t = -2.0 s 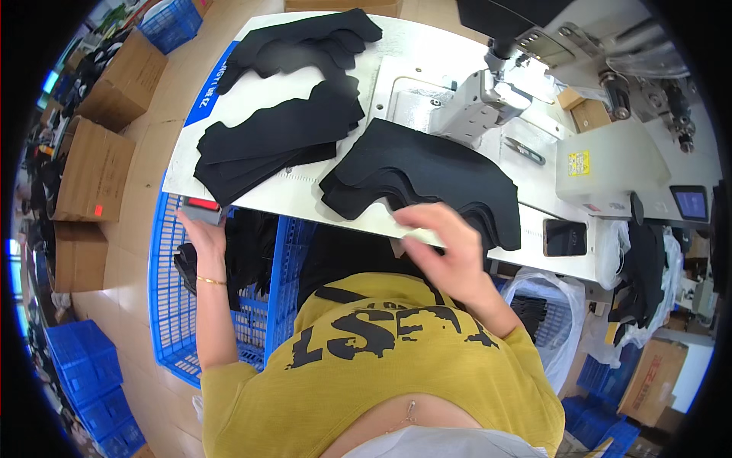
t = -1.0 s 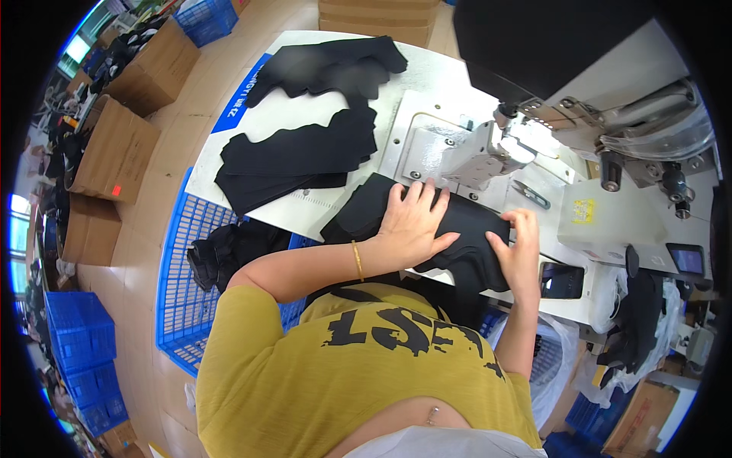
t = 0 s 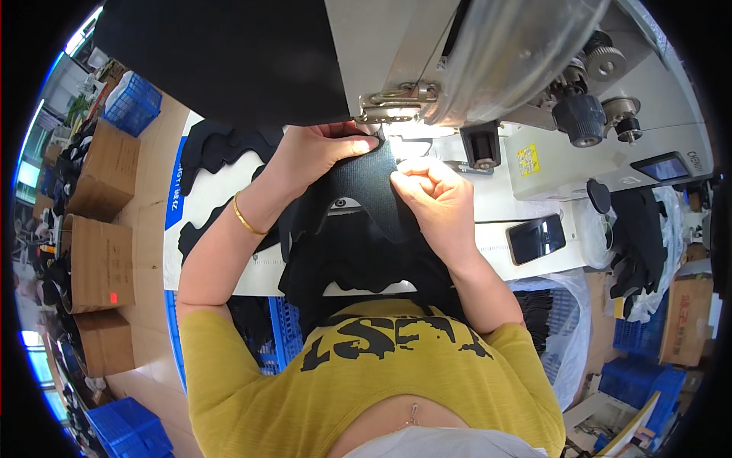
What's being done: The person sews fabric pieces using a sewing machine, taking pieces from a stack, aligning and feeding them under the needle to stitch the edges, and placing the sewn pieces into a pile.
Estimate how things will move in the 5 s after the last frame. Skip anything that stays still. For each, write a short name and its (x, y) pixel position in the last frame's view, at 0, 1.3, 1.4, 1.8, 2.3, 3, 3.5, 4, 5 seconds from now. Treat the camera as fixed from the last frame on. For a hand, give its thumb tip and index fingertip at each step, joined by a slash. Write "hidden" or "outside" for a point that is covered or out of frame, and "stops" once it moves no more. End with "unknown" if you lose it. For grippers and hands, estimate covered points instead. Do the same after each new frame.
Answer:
black scalloped fabric piece: (337, 181) (321, 153) (312, 157) (318, 141) (345, 142) (361, 138) (231, 212) (276, 261) (346, 275)
left hand: (372, 145)/(373, 134) (360, 195)/(379, 182) (358, 186)/(376, 172) (356, 171)/(370, 156) (334, 149)/(338, 117) (349, 141)/(356, 120) (259, 162)/(260, 160) (323, 202)/(329, 196) (344, 182)/(356, 201)
right hand: (396, 180)/(397, 179) (390, 180)/(381, 185) (391, 176)/(382, 179) (392, 168)/(383, 172) (394, 183)/(383, 192) unknown

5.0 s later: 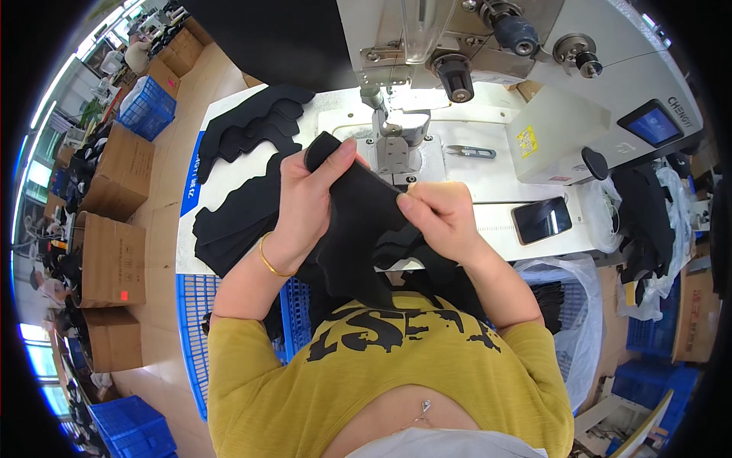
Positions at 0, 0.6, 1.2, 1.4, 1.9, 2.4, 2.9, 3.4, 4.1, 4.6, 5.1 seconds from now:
black scalloped fabric piece: (349, 206) (352, 218) (370, 236) (363, 240) (359, 231) (324, 234) (348, 210) (336, 191) (348, 151) (352, 125) (325, 126)
left hand: (350, 144)/(361, 164) (327, 157)/(341, 170) (386, 249)/(378, 196) (359, 181)/(351, 177) (410, 197)/(408, 189) (367, 180)/(361, 175) (388, 164)/(384, 166) (372, 148)/(373, 149) (372, 119)/(374, 119) (353, 164)/(362, 144) (364, 164)/(378, 149)
right hand: (399, 203)/(417, 215) (393, 211)/(409, 220) (379, 205)/(378, 213) (408, 206)/(407, 198) unknown

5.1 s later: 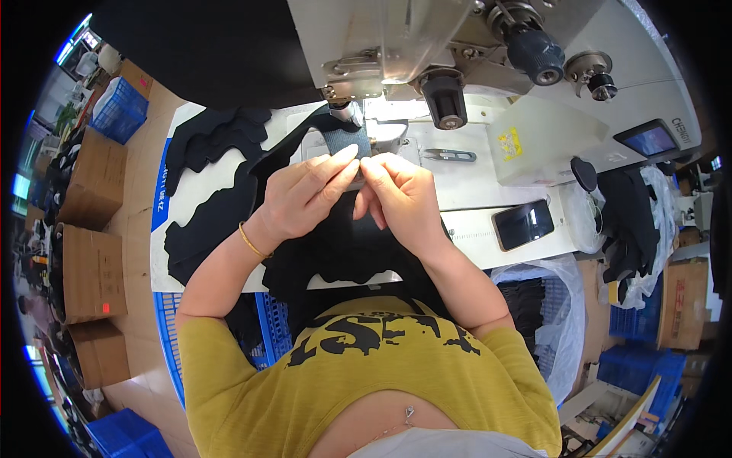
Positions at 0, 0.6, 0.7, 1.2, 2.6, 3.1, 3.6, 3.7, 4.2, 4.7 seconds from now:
black scalloped fabric piece: (292, 140) (266, 132) (269, 129) (316, 183) (326, 166) (297, 119) (309, 142) (295, 149) (230, 206) (205, 219)
black scalloped fabric piece: (349, 235) (349, 235) (349, 235) (349, 235) (349, 235) (349, 235) (349, 235) (349, 235) (349, 235) (319, 212)
left hand: (336, 180)/(352, 165) (333, 134)/(342, 124) (333, 130)/(341, 120) (297, 163)/(293, 133) (336, 208)/(354, 186) (317, 157)/(343, 136) (296, 139)/(297, 109) (282, 130)/(290, 118) (216, 170)/(205, 162) (355, 172)/(353, 163)
right hand: (367, 164)/(357, 184) (359, 174)/(348, 188) (356, 177)/(345, 190) (315, 260)/(305, 244) (374, 188)/(363, 206) (365, 163)/(353, 177) (411, 196)/(425, 179) (415, 220)/(437, 194) (415, 222)/(437, 193) (384, 209)/(381, 204)

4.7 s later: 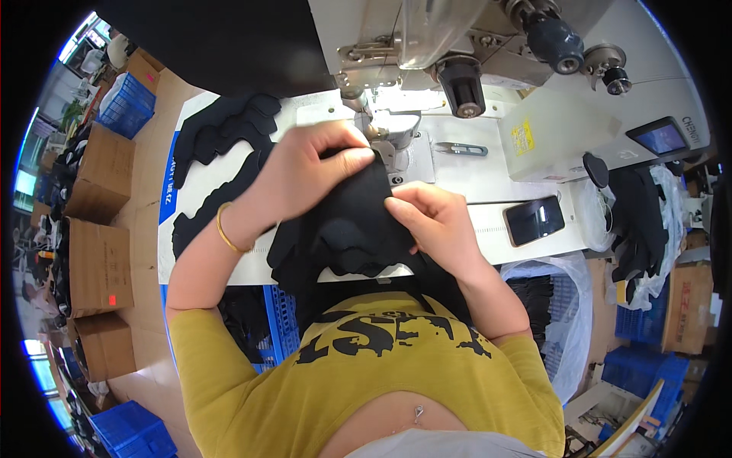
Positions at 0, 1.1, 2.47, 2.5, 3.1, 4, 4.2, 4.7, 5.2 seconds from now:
black scalloped fabric piece: (332, 200) (333, 124) (329, 180) (330, 180) (334, 194) (327, 143) (319, 120) (303, 102) (270, 136)
left hand: (368, 161)/(366, 152) (347, 194)/(361, 179) (309, 150)/(301, 109) (310, 144)/(303, 107) (369, 120)/(366, 122) (341, 185)/(364, 161) (337, 163)/(357, 138) (342, 126)/(347, 103) (261, 107)/(253, 131)
right hand: (397, 200)/(394, 195) (383, 188)/(375, 202) (336, 240)/(332, 219) (348, 228)/(348, 210) (368, 176)/(359, 177) (382, 159)/(374, 185) (377, 147)/(367, 168) (392, 178)/(392, 185) (420, 220)/(441, 203)

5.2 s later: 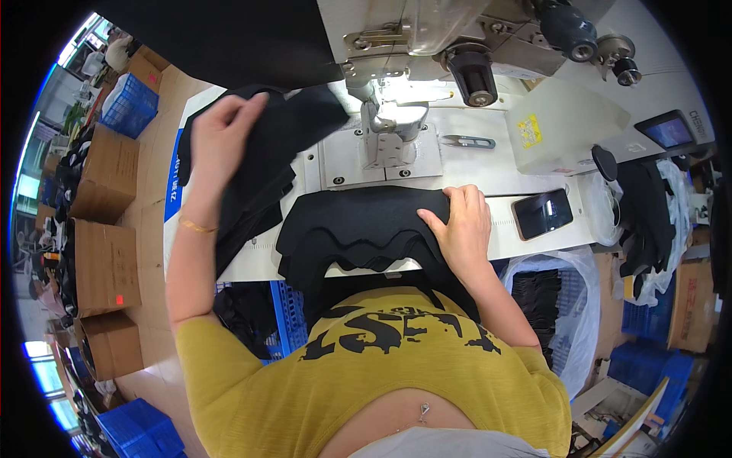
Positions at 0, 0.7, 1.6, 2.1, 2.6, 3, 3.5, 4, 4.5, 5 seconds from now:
black scalloped fabric piece: (272, 132) (211, 206) stops
black scalloped fabric piece: (366, 213) (335, 157) (320, 120) (302, 103) (315, 147) (353, 202) (342, 202) (332, 158) (311, 104) (307, 118)
left hand: (262, 103)/(255, 127) (364, 118)/(365, 115) (357, 179)/(371, 160) (351, 124)/(361, 111) (296, 116)/(290, 89) (356, 135)/(357, 125) (359, 111)/(362, 105) (350, 203)/(371, 171) (340, 151)/(357, 124) (318, 153)/(316, 91)
right hand: (427, 214)/(447, 196) (388, 156)/(375, 175) (386, 159)/(377, 186) (378, 152)/(366, 166) (321, 255)/(302, 233) (363, 173)/(358, 172) (359, 148)/(343, 142) (392, 171)/(383, 189) (386, 144)/(374, 159) (414, 202)/(429, 189)

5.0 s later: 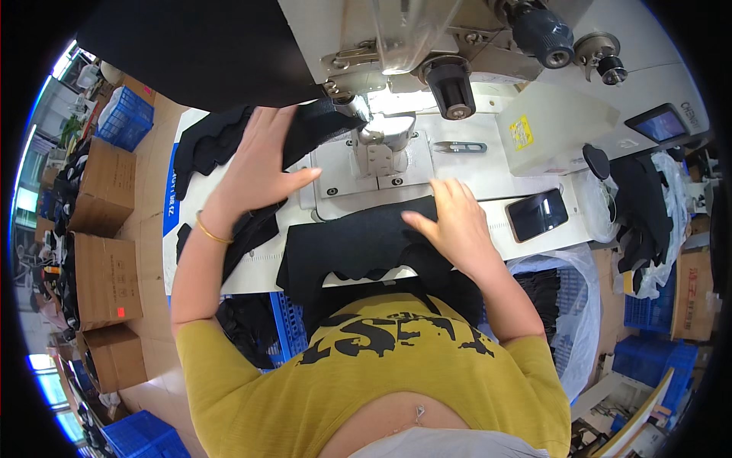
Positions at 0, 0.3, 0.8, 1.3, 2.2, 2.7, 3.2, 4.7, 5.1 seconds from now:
black scalloped fabric piece: (300, 132) (277, 134) (213, 162) stops
black scalloped fabric piece: (366, 235) (366, 235) (338, 211) (328, 161) (294, 137) (288, 119) (318, 177) (345, 172) (302, 133)
left hand: (313, 164)/(308, 103) (298, 169)/(277, 102) (359, 169)/(351, 160) (350, 121)/(354, 113) (351, 181)/(365, 164) (343, 125)/(351, 118) (296, 136)/(291, 112) (340, 210)/(358, 176) (328, 173)/(347, 142)
right hand: (409, 210)/(423, 196) (419, 220)/(431, 199) (393, 182)/(395, 170) (378, 158)/(369, 169) (380, 162)/(371, 178) (376, 161)/(363, 172) (325, 269)/(310, 243) (385, 184)/(377, 204) (373, 150)/(364, 171)

